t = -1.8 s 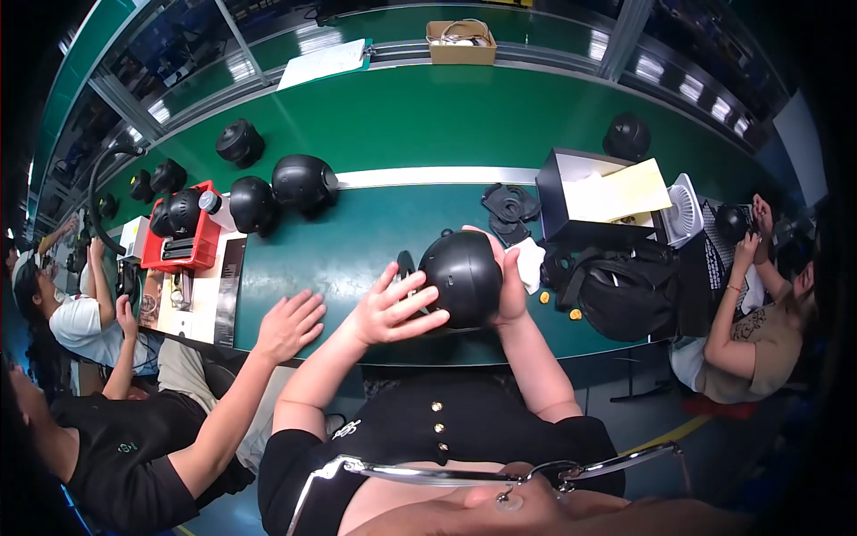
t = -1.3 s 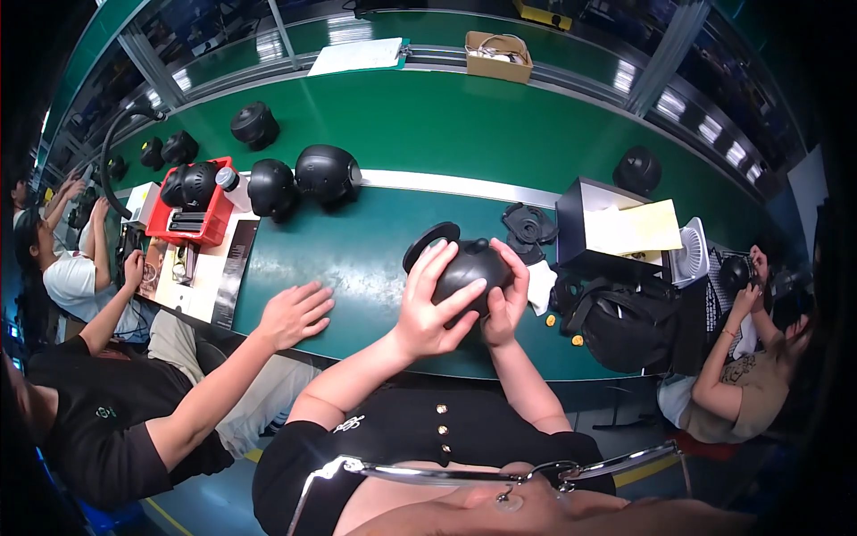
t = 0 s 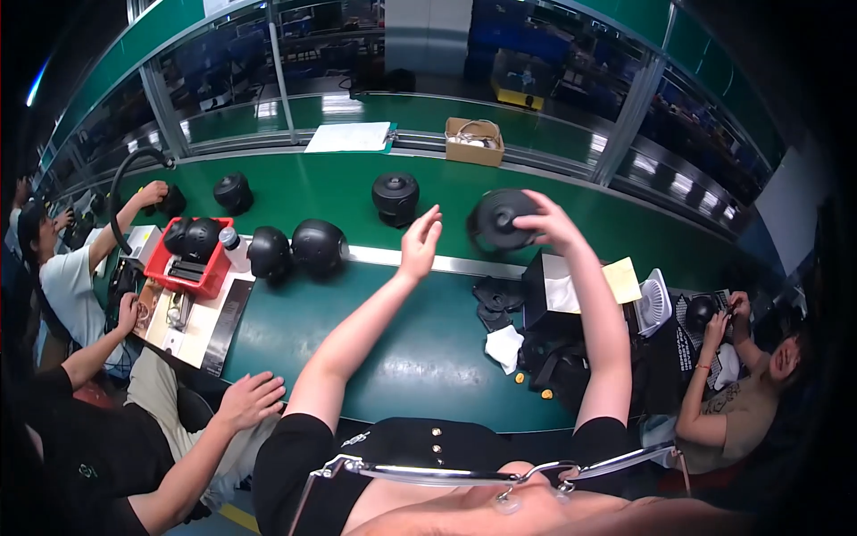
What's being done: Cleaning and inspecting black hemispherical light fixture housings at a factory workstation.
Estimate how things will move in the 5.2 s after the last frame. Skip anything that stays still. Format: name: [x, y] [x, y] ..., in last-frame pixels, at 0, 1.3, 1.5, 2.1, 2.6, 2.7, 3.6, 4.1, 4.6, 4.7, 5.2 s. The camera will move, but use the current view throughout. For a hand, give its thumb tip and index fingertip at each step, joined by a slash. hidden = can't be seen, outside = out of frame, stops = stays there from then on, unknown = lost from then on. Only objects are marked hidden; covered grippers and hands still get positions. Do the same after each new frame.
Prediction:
black round fixture housing: [502, 221] [429, 293] [428, 300] [453, 301] [448, 303] [446, 305] [450, 301] [467, 303] [431, 311] [434, 313] [422, 320]
white cleaning cloth: [505, 347] [505, 347] [505, 347] [505, 347] [505, 347] [505, 347] [505, 347] [505, 347] [502, 342] [500, 344] [420, 317]
left hand: [435, 220]/[435, 206] [375, 286]/[408, 281] [384, 294]/[420, 296] [452, 349]/[426, 296] [441, 333]/[428, 308] [424, 317]/[423, 308] [387, 272]/[399, 294] [392, 296]/[413, 293] [416, 361]/[405, 310] [416, 364]/[409, 316] [415, 367]/[402, 321]
right hand: [521, 227]/[525, 196] [456, 308]/[461, 292] [461, 319]/[482, 280] [480, 307]/[443, 295] [477, 309]/[439, 299] [475, 309]/[437, 300] [480, 315]/[458, 295] [498, 328]/[474, 288] [491, 352]/[500, 335] [498, 353]/[498, 341] [411, 351]/[410, 314]

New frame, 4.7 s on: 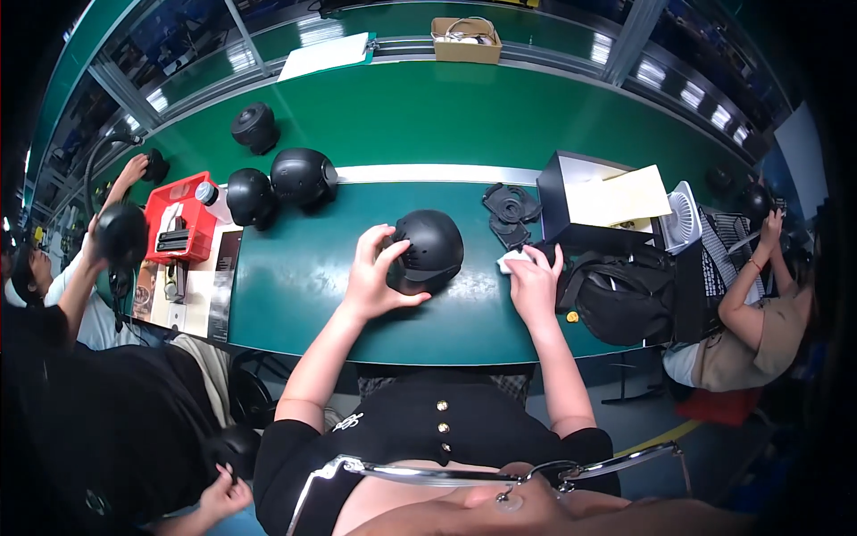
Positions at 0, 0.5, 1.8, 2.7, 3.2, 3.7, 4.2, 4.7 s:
white cleaning cloth: [514, 261] [418, 243] [486, 228] [507, 245] [492, 231] [484, 230] stops
left hand: [423, 293]/[407, 242] [423, 296]/[399, 249] [435, 260]/[414, 220] [405, 245]/[388, 218] [410, 262]/[393, 228] [415, 275]/[397, 229] unknown
right hand: [513, 270]/[512, 256] [414, 282]/[408, 238] [464, 235]/[461, 204] [461, 216]/[449, 209] [501, 232]/[476, 219] [457, 252]/[466, 212] stops

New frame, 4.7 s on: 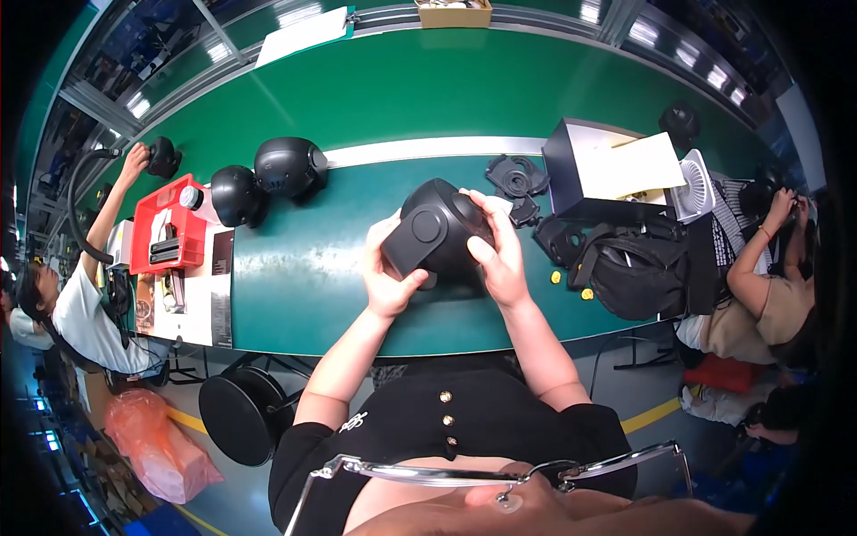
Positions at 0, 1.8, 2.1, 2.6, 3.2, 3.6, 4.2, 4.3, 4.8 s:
black round fixture housing: [437, 234] [437, 237] [436, 228] [431, 212] [436, 217] [443, 218] [448, 223] [451, 228] [464, 241]
white cleaning cloth: [494, 208] [470, 214] [493, 220] [478, 225] [476, 221] [482, 227] [482, 230] [478, 225] [514, 245]
left hand: [430, 276]/[401, 220] [432, 257]/[403, 217] [426, 253]/[400, 219] [424, 256]/[399, 221] [430, 264]/[404, 222] [429, 262]/[404, 220] [431, 262]/[407, 219] [431, 263]/[408, 220] [422, 263]/[409, 216]
right hand: [472, 241]/[475, 195] [470, 228]/[472, 222] [497, 211]/[496, 205] [476, 240]/[473, 228] [487, 246]/[476, 229] [488, 248]/[482, 234] [487, 255]/[478, 239] [487, 252]/[479, 236] [495, 278]/[509, 212]

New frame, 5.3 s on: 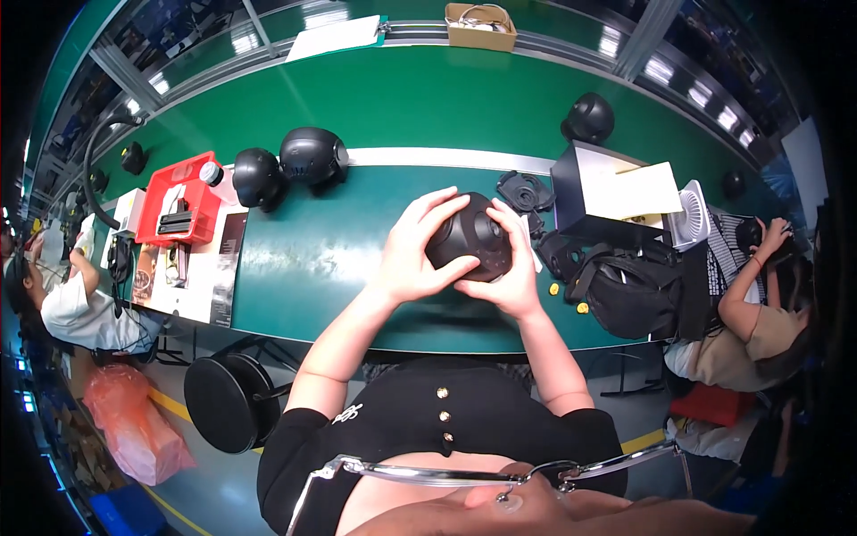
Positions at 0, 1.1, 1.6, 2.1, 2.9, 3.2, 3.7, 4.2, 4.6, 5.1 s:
black round fixture housing: [467, 239] [405, 165] [348, 80] stops
black round fixture housing: [588, 118] [588, 118] [588, 118] [460, 149] [406, 212] [392, 202] [442, 210] [450, 201] [434, 200] [405, 194]
white cleaning cloth: [532, 255] [532, 255] [532, 255] [532, 255] [532, 255] [532, 255] [532, 255] [532, 255] [532, 255] [502, 247]
left hand: [471, 267]/[461, 201] [399, 188]/[403, 177] [400, 186]/[403, 180] [392, 181]/[389, 164] [361, 182]/[395, 181] [350, 181]/[385, 176] [373, 188]/[441, 197] [455, 251]/[431, 189] [457, 251]/[425, 183] [445, 234]/[410, 180]
right hand: [459, 285]/[491, 211] [449, 188]/[479, 134] [422, 83]/[449, 49] [486, 140]/[505, 114] [458, 215]/[467, 210] [508, 217]/[515, 211] [473, 218]/[475, 180] [487, 214]/[476, 190] [498, 199]/[449, 204] [510, 258]/[510, 245]

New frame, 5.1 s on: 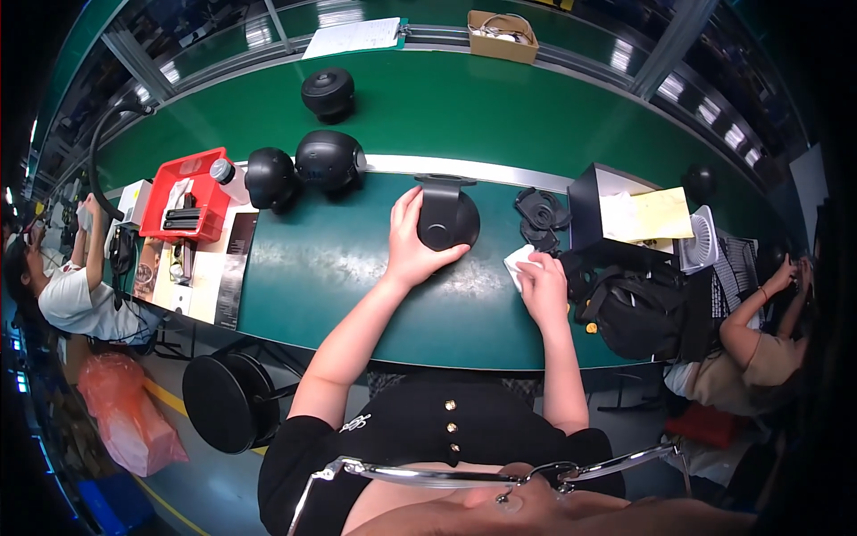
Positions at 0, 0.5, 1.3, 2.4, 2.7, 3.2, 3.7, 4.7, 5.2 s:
black round fixture housing: [446, 217] [481, 235] [486, 122] [330, 105] stops
black round fixture housing: [329, 162] [329, 162] [329, 162] [451, 224] [430, 219] [440, 220] [477, 225] [456, 238] [486, 128]
white cleaning cloth: [521, 265] [493, 212] [526, 256] stops
left hand: [464, 248]/[432, 190] [469, 268]/[466, 221] [411, 191]/[346, 164] [420, 207]/[422, 180] [386, 187]/[409, 177] [414, 214]/[416, 175] [437, 242]/[444, 188] [411, 205]/[441, 209] [305, 177]/[245, 199]
right hand: [525, 274]/[526, 262] [503, 222]/[496, 211] [499, 127]/[522, 102] [493, 194]/[459, 203] [467, 219]/[476, 215] [515, 233]/[526, 228] [509, 226]/[489, 201] [518, 229]/[478, 208] [522, 121]/[523, 109]

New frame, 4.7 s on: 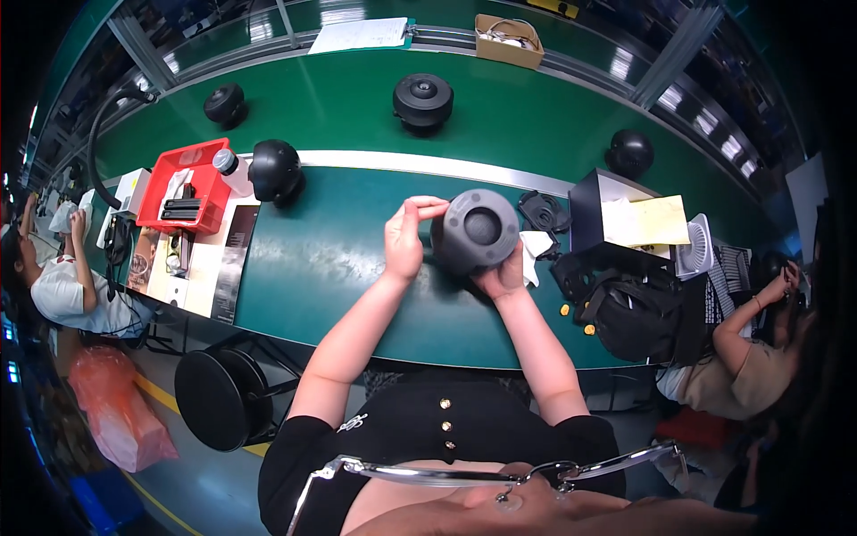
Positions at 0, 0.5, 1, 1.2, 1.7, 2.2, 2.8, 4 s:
black round fixture housing: [474, 232] [496, 129] [483, 96] stops
black round fixture housing: [276, 170] [275, 169] [310, 160] [412, 183] [449, 236] [435, 212] [429, 214] [460, 230]
left hand: [416, 203]/[444, 209] [308, 173]/[245, 192] [297, 177]/[301, 159] [360, 178]/[382, 163] [406, 205]/[426, 185] [398, 206]/[416, 187] [370, 197]/[412, 190] [438, 219]/[430, 183]
right hand: [520, 230]/[480, 209] [525, 126]/[525, 114] [436, 147]/[437, 120] [456, 166]/[419, 163] [465, 220]/[480, 185] [483, 219]/[481, 212] [481, 231]/[489, 223] [465, 256]/[482, 201]

